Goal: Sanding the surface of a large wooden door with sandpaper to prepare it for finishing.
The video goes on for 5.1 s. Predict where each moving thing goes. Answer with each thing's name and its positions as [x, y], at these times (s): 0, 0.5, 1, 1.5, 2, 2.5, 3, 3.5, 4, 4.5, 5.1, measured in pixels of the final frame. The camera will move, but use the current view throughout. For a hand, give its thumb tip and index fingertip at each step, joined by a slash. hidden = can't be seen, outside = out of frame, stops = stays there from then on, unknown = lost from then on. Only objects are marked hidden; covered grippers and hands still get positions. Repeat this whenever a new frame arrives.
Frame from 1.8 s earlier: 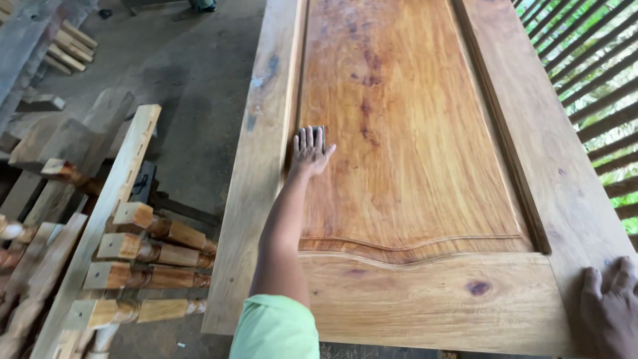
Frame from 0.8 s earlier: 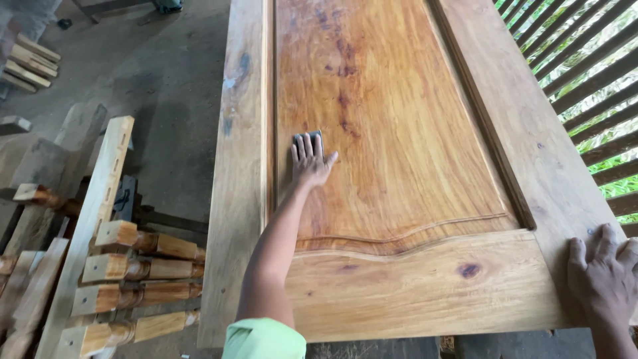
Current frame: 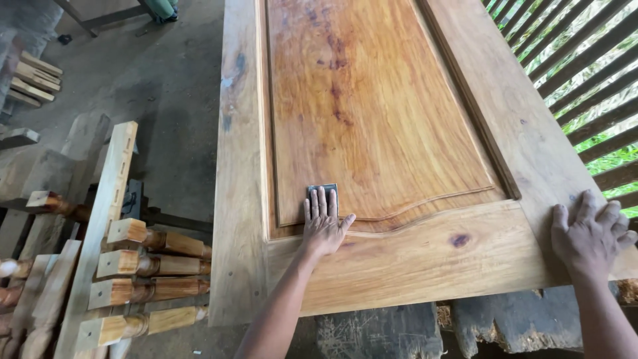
folded blue-gray sandpaper: [322, 198] [314, 119] [317, 146] [312, 190] [304, 119] [309, 203] [311, 152] [316, 155] [332, 177] [332, 121] [336, 190]
left hand: [351, 214]/[329, 192] [342, 124]/[320, 109] [344, 154]/[322, 138] [342, 204]/[318, 183] [331, 122]/[308, 111] [341, 215]/[315, 192] [342, 161]/[319, 142] [346, 164]/[325, 144] [361, 196]/[342, 171] [364, 127]/[341, 114] [363, 213]/[346, 187]

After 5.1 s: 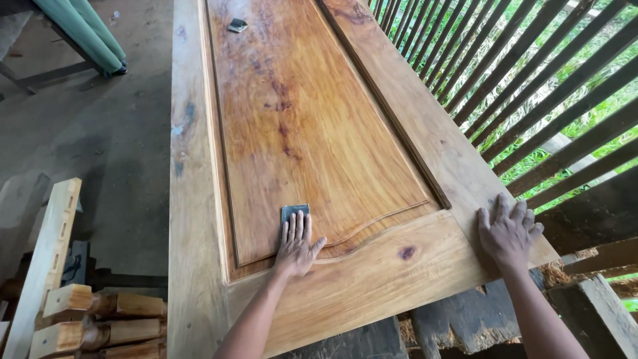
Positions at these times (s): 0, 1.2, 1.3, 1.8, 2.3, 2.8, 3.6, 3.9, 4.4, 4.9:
folded blue-gray sandpaper: [295, 219] [305, 214] [300, 195] [282, 152] [301, 209] [301, 165] [316, 219] [309, 186] [299, 149] [331, 225]
left hand: [322, 238]/[304, 215] [332, 225]/[317, 203] [327, 203]/[309, 184] [309, 152]/[289, 140] [329, 225]/[312, 200] [328, 169]/[311, 156] [347, 232]/[329, 209] [339, 191]/[320, 176] [327, 145]/[306, 137] [364, 239]/[345, 215]

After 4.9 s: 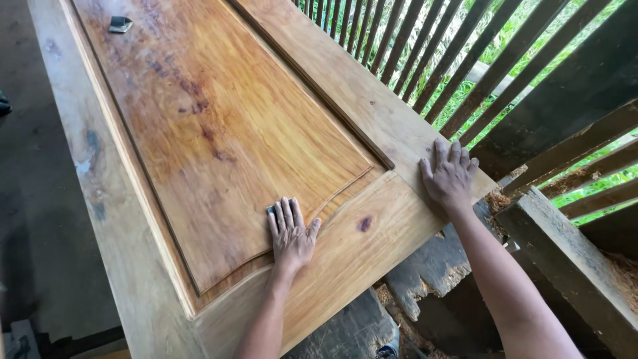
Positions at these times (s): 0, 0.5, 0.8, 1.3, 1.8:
folded blue-gray sandpaper: [283, 215] [251, 148] [246, 145] [297, 203] [264, 155]
left hand: [318, 218]/[294, 201] [279, 142]/[257, 136] [275, 134]/[252, 130] [333, 210]/[307, 187] [295, 151]/[271, 139]

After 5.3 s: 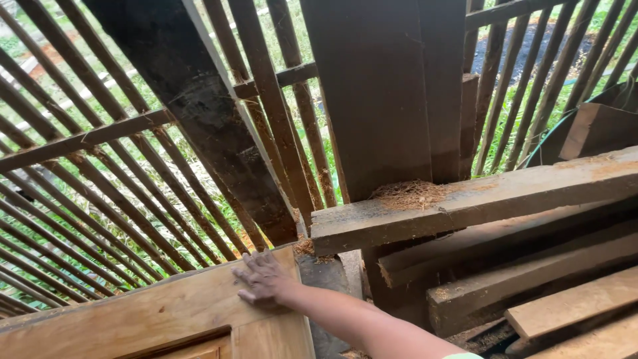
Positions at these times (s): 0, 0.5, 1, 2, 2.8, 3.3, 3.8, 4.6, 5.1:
right hand: [237, 291]/[233, 267] [234, 295]/[228, 270] [230, 297]/[226, 270] [224, 298]/[220, 271] [226, 299]/[220, 272] [222, 298]/[219, 272] [222, 295]/[219, 270] [227, 295]/[226, 269] [226, 296]/[224, 272]

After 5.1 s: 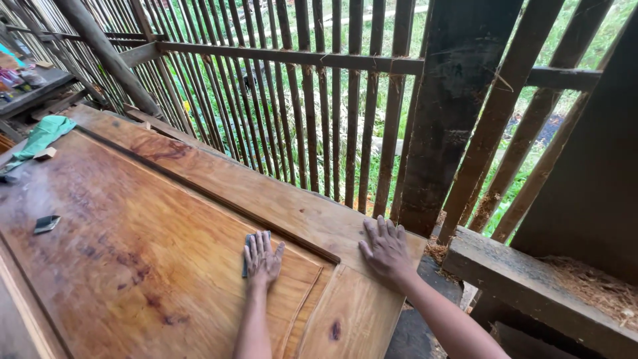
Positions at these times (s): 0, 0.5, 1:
folded blue-gray sandpaper: [256, 253] [289, 301] [251, 261]
left hand: [283, 241]/[264, 231] [319, 306]/[305, 279] [276, 252]/[264, 237]

